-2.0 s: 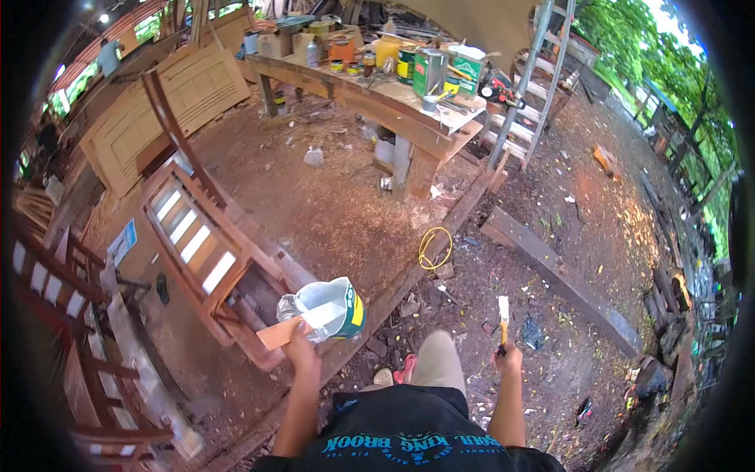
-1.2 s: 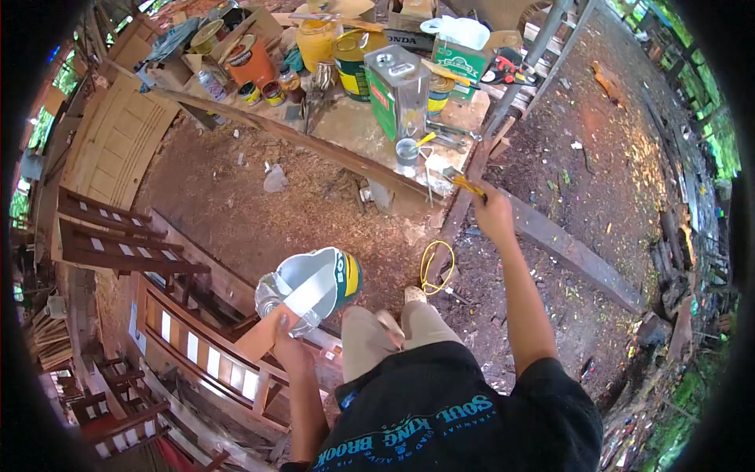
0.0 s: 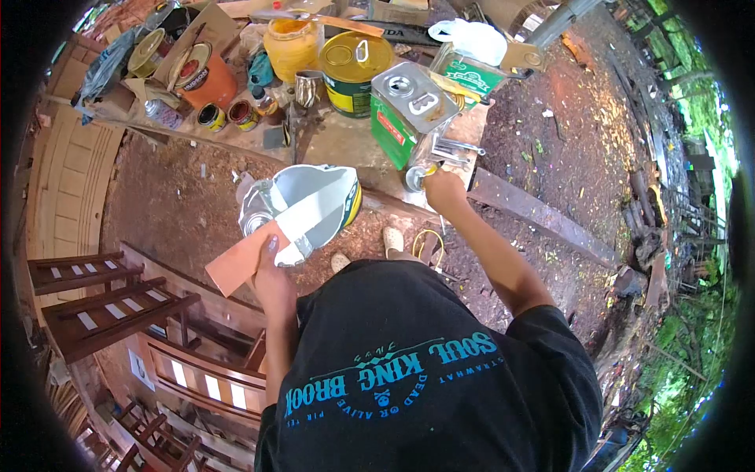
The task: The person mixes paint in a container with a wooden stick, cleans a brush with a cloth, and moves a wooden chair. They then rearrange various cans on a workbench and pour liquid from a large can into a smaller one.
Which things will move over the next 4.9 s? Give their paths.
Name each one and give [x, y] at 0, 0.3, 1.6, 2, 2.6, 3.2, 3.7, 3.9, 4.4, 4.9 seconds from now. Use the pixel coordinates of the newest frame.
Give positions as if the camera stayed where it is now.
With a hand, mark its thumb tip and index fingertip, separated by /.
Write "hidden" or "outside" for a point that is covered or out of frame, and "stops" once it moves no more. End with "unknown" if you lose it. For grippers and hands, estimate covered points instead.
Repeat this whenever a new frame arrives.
green and yellow paint can with spout: [307, 209] [317, 189] [331, 170] [329, 155] [338, 152] [342, 145] [342, 139] [343, 149] stops
flat wooden stirring stick: [275, 236] [294, 206] [315, 183] [318, 174] [339, 161] [321, 156] [319, 151] [310, 149] stops
thin yellow-handled paintbrush: [429, 170] [429, 170] [443, 168] [478, 166] [484, 186] [493, 184] [516, 168] [546, 151] [559, 176] [482, 104]
teal cleaning rag: [260, 68] [260, 68] [260, 68] [260, 68] [260, 68] [260, 68] [260, 68] [260, 68] [261, 64] [211, 2]
left hand: [273, 239]/[273, 230] [286, 215]/[279, 207] [309, 184]/[297, 178] [312, 177]/[301, 173] [329, 167]/[313, 159] [325, 161]/[314, 156] [327, 175]/[305, 162] [251, 174]/[245, 163] [256, 70]/[253, 72] outside/[202, 5]
right hand: [435, 188]/[434, 188] [445, 175]/[450, 171] [456, 169]/[453, 164] [495, 163]/[491, 164] [494, 188]/[494, 186] [502, 183]/[501, 183] [534, 174]/[530, 172] [568, 169]/[561, 166] [575, 204]/[564, 195] [509, 147]/[493, 127]

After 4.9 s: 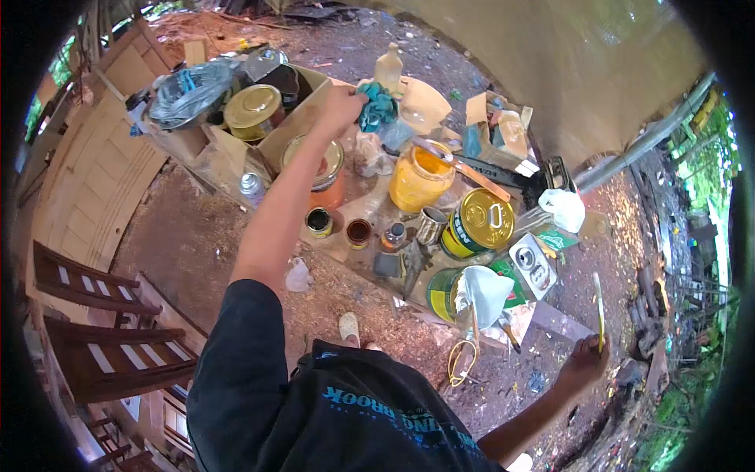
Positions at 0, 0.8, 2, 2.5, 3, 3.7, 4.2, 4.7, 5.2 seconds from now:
thin yellow-handled paintbrush: [599, 314] [418, 333] [231, 342] [230, 340] [229, 341] [225, 329] [220, 329] [216, 328] [221, 324]
teal cleaning rag: [377, 107] [229, 297] [231, 312] [218, 316] [221, 313] [212, 313] [206, 312] stops
left hand: [366, 96]/[361, 102] [214, 301]/[223, 312] [211, 312]/[217, 310] [205, 320]/[210, 312] [213, 322]/[214, 312] [204, 319]/[203, 311] [195, 316]/[197, 307] [189, 318]/[192, 309] [191, 320]/[188, 308]
right hand: [610, 346]/[605, 334] [450, 346]/[435, 336] [242, 347]/[239, 343] [240, 342]/[237, 340] [238, 351]/[237, 342] [237, 339]/[237, 331] [234, 340]/[232, 331] [231, 342]/[229, 334] [235, 332]/[230, 325]

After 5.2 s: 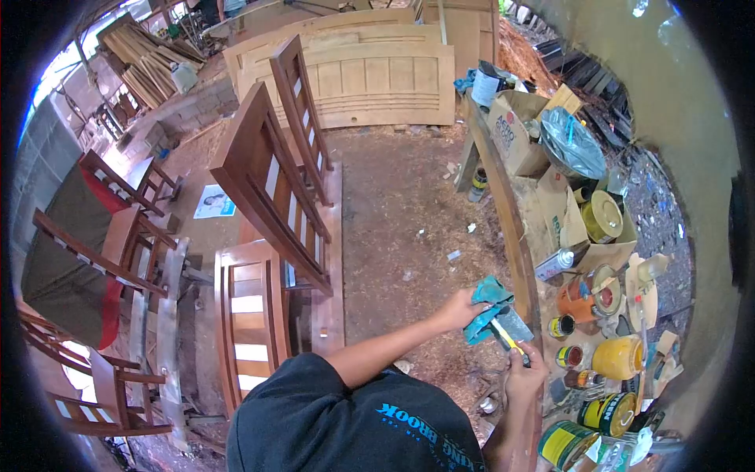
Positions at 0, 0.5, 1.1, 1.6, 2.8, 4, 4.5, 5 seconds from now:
thin yellow-handled paintbrush: [507, 337] [512, 338] [512, 341] [517, 351] [502, 356] [502, 356] [567, 395] [580, 377]
teal cleaning rag: [488, 309] [487, 308] [465, 287] [490, 294] [506, 306] [500, 304] [494, 259] [593, 263]
left hand: [489, 309]/[495, 299] [487, 311]/[493, 303] [468, 281]/[468, 283] [480, 309]/[489, 300] [505, 317]/[506, 315] [499, 311]/[499, 313] [495, 274]/[491, 271] [592, 276]/[592, 272]
right hand: [513, 354]/[517, 347] [516, 354]/[521, 346] [523, 365]/[525, 358] [526, 372]/[530, 364] [515, 371]/[520, 364] [517, 379]/[524, 371] [569, 405]/[575, 398] [608, 337]/[609, 338]

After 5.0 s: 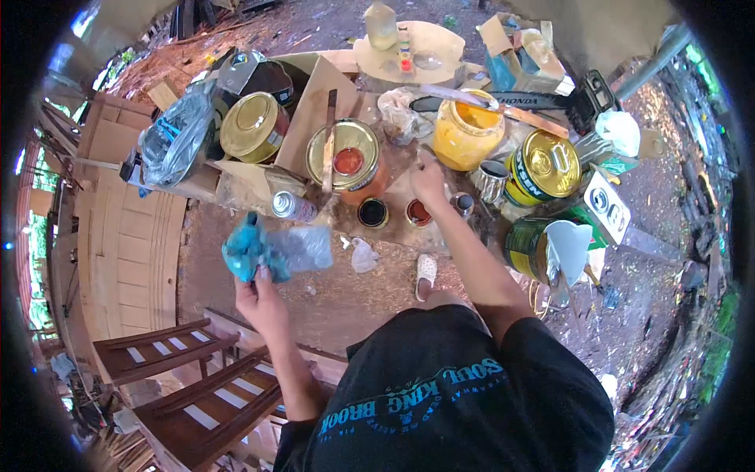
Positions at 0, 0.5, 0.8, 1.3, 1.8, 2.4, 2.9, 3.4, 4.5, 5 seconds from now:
green and yellow paint can with spout: [546, 249] [546, 249] [546, 249] [546, 249] [546, 249] [546, 249] [546, 249] [546, 249] [565, 268] [565, 284]
flat wooden stirring stick: [587, 269] [587, 269] [587, 269] [587, 269] [587, 269] [587, 269] [587, 269] [587, 269] [562, 278] [558, 298]
paintbrush with orange and black handle: [593, 281] [593, 281] [593, 281] [593, 281] [593, 281] [599, 273] [597, 265] [599, 271] hidden hidden
thin yellow-handled paintbrush: [450, 217] [443, 181] [443, 181] [443, 181] hidden hidden hidden hidden hidden hidden
teal cleaning rag: [250, 251] [374, 132] [393, 126] [419, 152] stops
left hand: [261, 267]/[259, 259] [404, 136]/[401, 138] [420, 139]/[410, 136] [444, 173]/[434, 173] [501, 295]/[498, 290] [535, 321]/[526, 315] [532, 324]/[522, 319] [532, 319]/[523, 315] [555, 290]/[548, 287] [544, 305]/[539, 299]
right hand: [412, 166]/[419, 156] [449, 274]/[450, 260] [473, 311]/[474, 303] [525, 327]/[520, 326] [583, 291]/[585, 286] [602, 277]/[598, 274] [599, 264]/[598, 263] [600, 283]/[595, 288] [603, 272]/[605, 266] [599, 282]/[606, 264]

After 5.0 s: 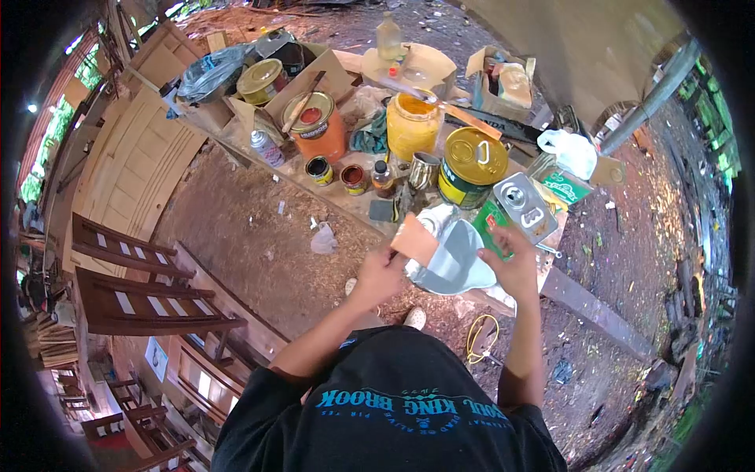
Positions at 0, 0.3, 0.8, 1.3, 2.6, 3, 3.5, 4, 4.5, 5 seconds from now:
green and yellow paint can with spout: [449, 256] [414, 271] [272, 259] [206, 225] [208, 136] [215, 130] [224, 133] [221, 132] [222, 134] [237, 142]
flat wooden stirring stick: [418, 242] [377, 248] [222, 233] [167, 196] [195, 114] [201, 109] [214, 113] [212, 115] [215, 118] [230, 126]
container covered with grey plastic bag: [214, 73] [214, 73] [214, 73] [214, 73] [212, 74] [203, 39] [231, 11] [269, 23] stops
left hand: [407, 251]/[407, 249] [365, 256]/[370, 249] [215, 242]/[220, 235] [166, 203]/[169, 202] [192, 95]/[201, 97] [183, 62]/[192, 59] [214, 25]/[221, 24] [254, 31]/[256, 33] [257, 36]/[257, 38] [229, 41]/[229, 37]
right hand: [482, 254]/[493, 236] [394, 260]/[392, 193] [228, 243]/[220, 220] [169, 205]/[169, 193] [187, 112]/[194, 105] [194, 109]/[200, 104] [208, 112]/[215, 109] [206, 110]/[213, 111] [209, 112]/[216, 111] [222, 119]/[229, 122]

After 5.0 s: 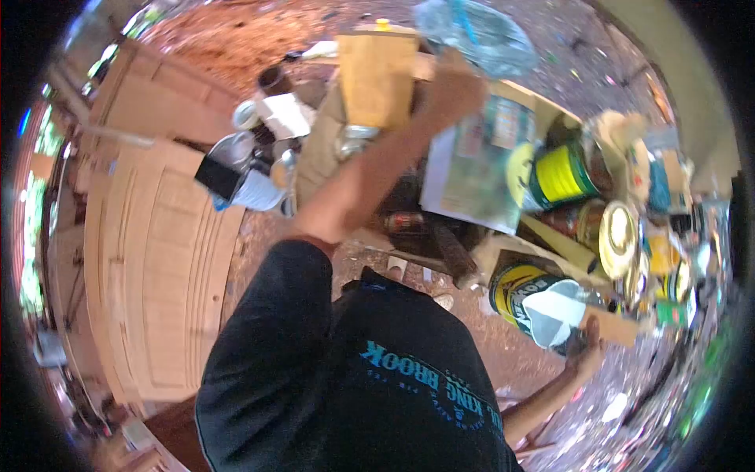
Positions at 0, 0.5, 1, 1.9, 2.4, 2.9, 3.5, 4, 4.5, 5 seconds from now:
metal spoon: [289, 170] [289, 170] [287, 170] [252, 158] [233, 151] [227, 153] [229, 151] [229, 151] hidden hidden
small clear jar with tan contents: [283, 172] [283, 172] [283, 172] [283, 172] [283, 172] [283, 172] [283, 170] [287, 162] [278, 155] [266, 184]
left hand: [477, 84]/[458, 66] [289, 196]/[287, 195] [279, 197]/[281, 199] unknown

